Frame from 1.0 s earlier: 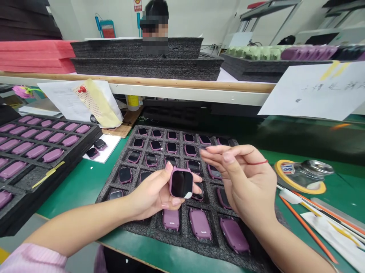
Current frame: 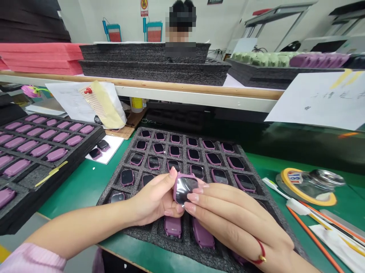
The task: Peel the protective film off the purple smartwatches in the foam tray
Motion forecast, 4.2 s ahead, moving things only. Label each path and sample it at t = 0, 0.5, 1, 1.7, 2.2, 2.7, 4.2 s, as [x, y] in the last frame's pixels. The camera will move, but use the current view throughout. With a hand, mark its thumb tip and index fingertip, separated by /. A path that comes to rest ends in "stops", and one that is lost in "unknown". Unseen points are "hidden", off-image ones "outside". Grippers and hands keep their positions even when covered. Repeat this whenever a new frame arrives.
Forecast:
purple smartwatch: [186, 190] [183, 188] [181, 186] [182, 194] [176, 192] [181, 193] [182, 197]
white and yellow toothbrush: [313, 215] [313, 215] [313, 215] [300, 186] [212, 208] hidden [292, 207]
left hand: [181, 166]/[205, 187] [180, 165]/[204, 186] [199, 186]/[198, 186] [197, 201]/[202, 202] [197, 200]/[199, 202] [201, 204]/[203, 206] [202, 211]/[205, 214]
right hand: [214, 217]/[189, 207] [200, 212]/[185, 205] [243, 184]/[239, 186] [307, 207]/[293, 198] [242, 213]/[226, 183] unknown

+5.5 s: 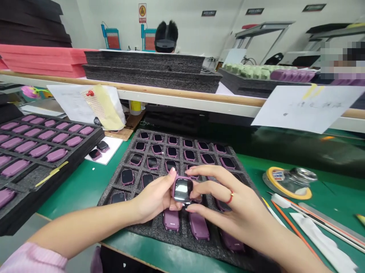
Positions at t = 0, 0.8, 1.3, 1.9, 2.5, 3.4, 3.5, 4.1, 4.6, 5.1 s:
purple smartwatch: [182, 190] [187, 210] [186, 223] [188, 225] stops
orange plastic pry stick: [292, 226] [301, 226] [354, 179] [288, 234] [247, 235] [252, 266] [253, 264] outside [267, 268] outside
left hand: [180, 165]/[198, 190] [201, 221]/[194, 214] [196, 234]/[192, 228] [201, 244]/[194, 231] [200, 242]/[192, 231] [200, 238]/[193, 229] stops
right hand: [196, 197]/[195, 196] [287, 207]/[298, 215] [343, 176]/[335, 175] [252, 208]/[252, 212] [224, 223]/[224, 232] [214, 237]/[216, 244] [212, 236]/[215, 242] [213, 242]/[215, 246] [228, 244]/[228, 245] [218, 250]/[220, 250]

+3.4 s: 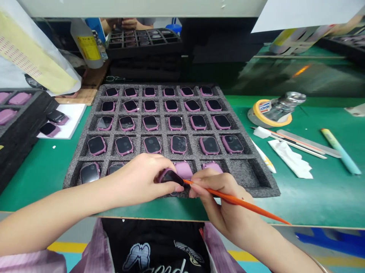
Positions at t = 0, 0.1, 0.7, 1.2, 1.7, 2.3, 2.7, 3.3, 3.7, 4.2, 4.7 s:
orange plastic pry stick: [237, 202] [237, 200] [242, 209] [252, 198] [245, 217] [242, 221] [229, 227] [217, 226] [220, 224] [221, 225] [243, 215]
right hand: [196, 186]/[198, 193] [195, 184]/[198, 191] [196, 189]/[198, 194] [211, 187]/[211, 189] [201, 194]/[203, 196] [201, 197]/[200, 196] [197, 199]/[193, 200] [199, 203]/[192, 208] [202, 201]/[193, 203] [202, 203]/[197, 209] [220, 188]/[202, 173]

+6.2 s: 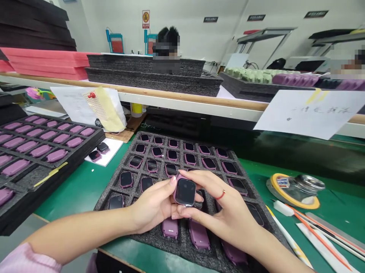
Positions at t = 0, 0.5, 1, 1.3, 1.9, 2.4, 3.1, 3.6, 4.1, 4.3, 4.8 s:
purple smartwatch: [185, 192] [188, 198] [184, 198] [194, 203] [273, 252] stops
stack of purple smartwatches: hidden hidden hidden hidden hidden hidden hidden [181, 163] [181, 183] [180, 190] [194, 197]
left hand: [182, 176]/[198, 191] [187, 184]/[193, 195] [180, 171]/[182, 189] [187, 178]/[185, 194] [197, 183]/[192, 193] [128, 203]/[125, 200] [144, 233]/[141, 211] [184, 161]/[183, 166] [183, 163]/[186, 180] [182, 163]/[188, 183] [188, 176]/[194, 185]
right hand: [182, 208]/[181, 174] [183, 208]/[185, 176] [186, 210]/[186, 180] [199, 211]/[195, 188] [287, 248]/[269, 228] [257, 217]/[239, 201] [233, 213]/[213, 196] [193, 176]/[187, 159] [184, 188]/[178, 165] [177, 197]/[174, 166] [178, 204]/[191, 158]

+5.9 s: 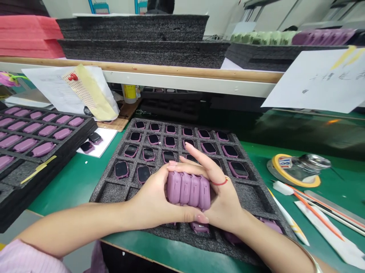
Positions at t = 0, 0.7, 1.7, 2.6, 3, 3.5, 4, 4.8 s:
orange plastic pry stick: [319, 216] hidden outside [215, 177] [211, 175] [210, 175] [210, 171] [219, 242]
stack of purple smartwatches: [189, 190] [178, 184] [178, 187] stops
left hand: [210, 219]/[192, 175] [196, 203]/[185, 168] [193, 207]/[183, 180] [195, 213]/[184, 184] stops
right hand: [173, 206]/[178, 159] [285, 185]/[275, 184] [343, 147]/[332, 159] [190, 184]/[192, 198] [188, 181]/[194, 195] [187, 180]/[194, 192] [188, 179]/[193, 189] [204, 212]/[190, 185]

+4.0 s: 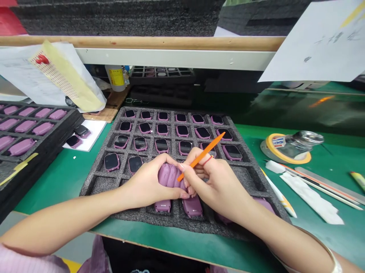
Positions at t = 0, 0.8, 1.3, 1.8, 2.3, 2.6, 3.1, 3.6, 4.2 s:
orange plastic pry stick: [201, 156] [211, 228] [364, 183] [235, 193] [220, 180] [218, 175] [233, 174] [296, 182] [282, 183]
small white wipe: [275, 167] [275, 167] [275, 167] [275, 167] [275, 167] [275, 167] [275, 167] [275, 167] [290, 165]
right hand: [179, 166]/[185, 176] [196, 198]/[180, 173] [319, 169]/[295, 167] [192, 187]/[192, 191] [185, 181]/[187, 194] [184, 177]/[188, 191] [196, 173]/[200, 187] [286, 185]/[302, 204] [272, 162]/[276, 161]

